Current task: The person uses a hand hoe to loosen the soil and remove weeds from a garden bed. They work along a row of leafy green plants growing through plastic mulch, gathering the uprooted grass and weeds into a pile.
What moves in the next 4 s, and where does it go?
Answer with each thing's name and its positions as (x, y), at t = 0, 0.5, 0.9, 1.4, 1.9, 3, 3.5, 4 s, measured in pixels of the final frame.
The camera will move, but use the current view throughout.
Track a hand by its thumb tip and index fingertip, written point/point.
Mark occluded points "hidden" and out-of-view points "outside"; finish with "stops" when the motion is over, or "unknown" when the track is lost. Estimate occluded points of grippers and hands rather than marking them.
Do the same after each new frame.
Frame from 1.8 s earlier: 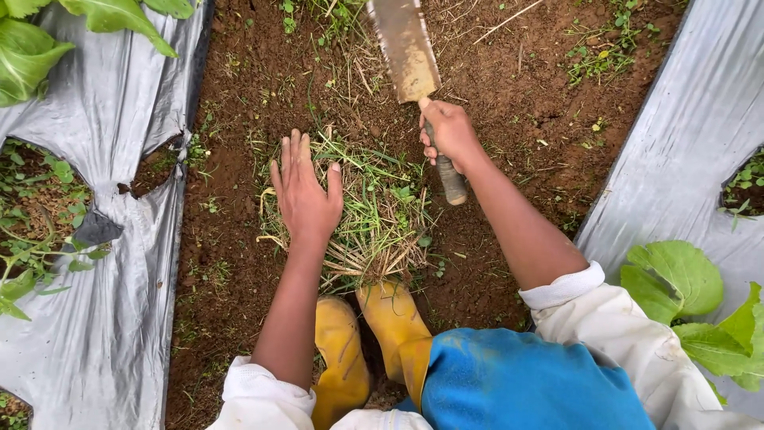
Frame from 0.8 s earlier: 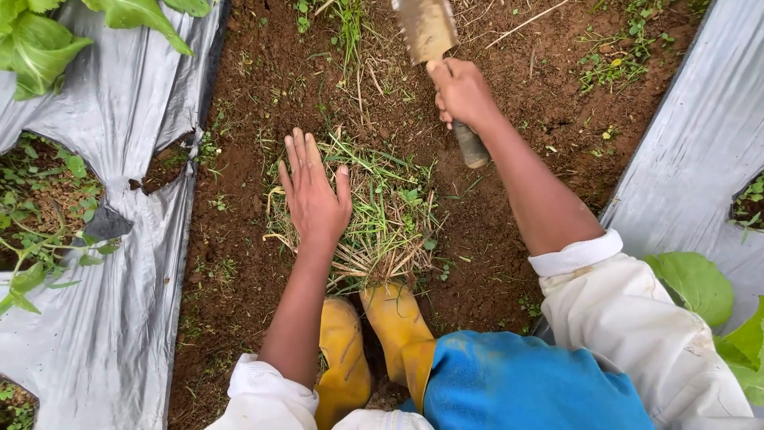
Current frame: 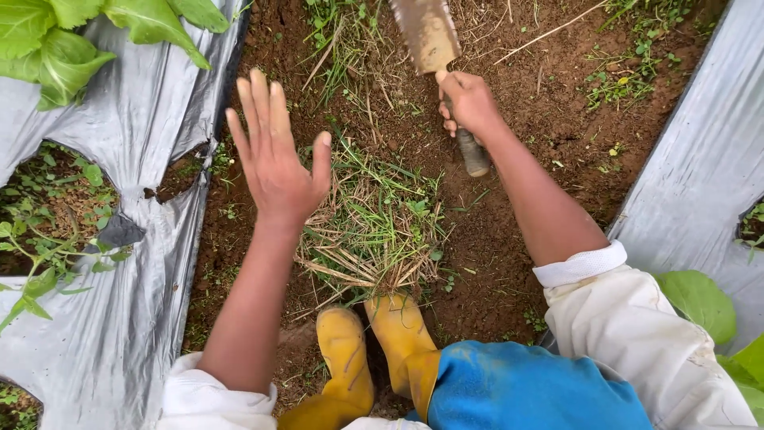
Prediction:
hand hoe with wooden handle: (434, 53) (413, 45) (439, 24) (419, 62) (368, 27) outside outside outside
left hand: (326, 127)/(275, 86) (235, 63)/outside (226, 64)/outside (227, 62)/outside (190, 44)/outside (181, 41)/outside stops
right hand: (440, 77)/(441, 99) (433, 76)/(441, 96) (450, 56)/(455, 77) (429, 114)/(440, 126) (379, 95)/(371, 111) (321, 11)/(301, 25) (305, 18)/(286, 40) outside

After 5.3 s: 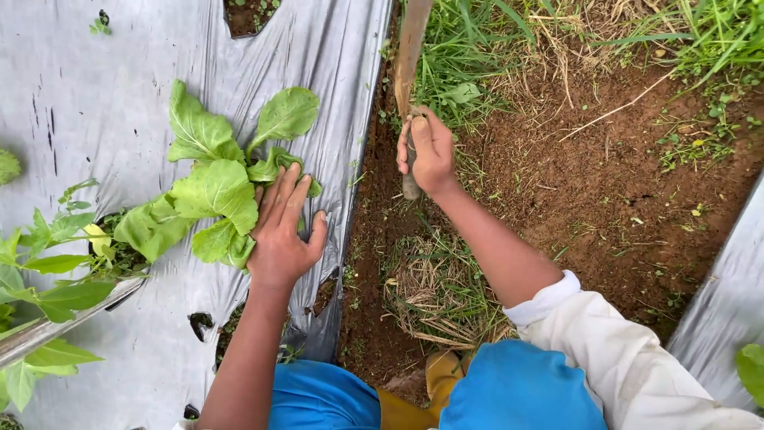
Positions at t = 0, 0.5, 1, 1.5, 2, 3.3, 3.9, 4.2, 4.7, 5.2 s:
hand hoe with wooden handle: (406, 74) (397, 98) (401, 106) (396, 70) (401, 138) (404, 80) (444, 87) (416, 83) (419, 85) (417, 117)
right hand: (419, 121)/(400, 141) (421, 134)/(407, 157) (418, 136)/(406, 158) (416, 107)/(397, 129) (421, 171)/(410, 193) (428, 111)/(415, 130) (446, 133)/(432, 149) (435, 119)/(423, 135) (437, 121)/(424, 143) (431, 149)/(417, 166)

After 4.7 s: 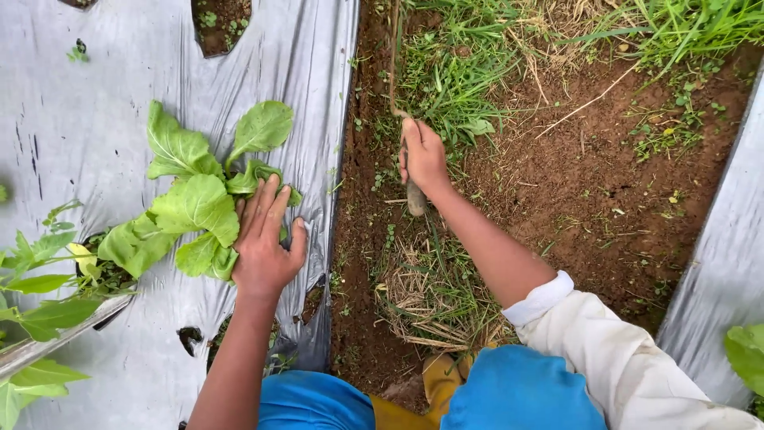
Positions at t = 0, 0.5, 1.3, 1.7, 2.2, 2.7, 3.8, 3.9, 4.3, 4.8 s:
hand hoe with wooden handle: (393, 90) (395, 121) (406, 122) (393, 163) (414, 177) (568, 35) (486, 52) (454, 91) (481, 95) (492, 96)
right hand: (413, 124)/(403, 146) (411, 150)/(398, 168) (425, 158)/(413, 173) (414, 199)/(404, 214) (431, 216)/(419, 229) (582, 86)/(582, 92) (520, 107)/(512, 108) (514, 146)/(512, 153) (522, 139)/(524, 146) (515, 164)/(512, 171)

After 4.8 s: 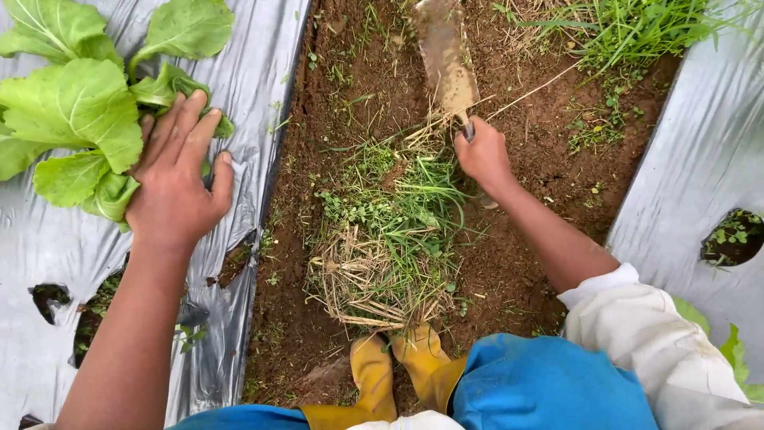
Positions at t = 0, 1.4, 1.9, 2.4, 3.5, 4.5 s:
hand hoe with wooden handle: (451, 69) (499, 82) (467, 130) (443, 141) (408, 216) (453, 236)
pile of uprooted grass and weeds: (384, 248) (384, 248) (384, 248) (408, 251) (362, 262) (393, 391)
left hand: (221, 153)/(218, 116) (220, 156)/(219, 117) (223, 155)/(220, 125) (227, 169)/(231, 146) (225, 383)/(193, 355) (213, 394)/(181, 358)
right hand: (464, 143)/(461, 150) (514, 149)/(513, 155) (482, 202)/(481, 206) (467, 213)/(462, 198) (463, 246)/(449, 238) (473, 287)/(480, 281)

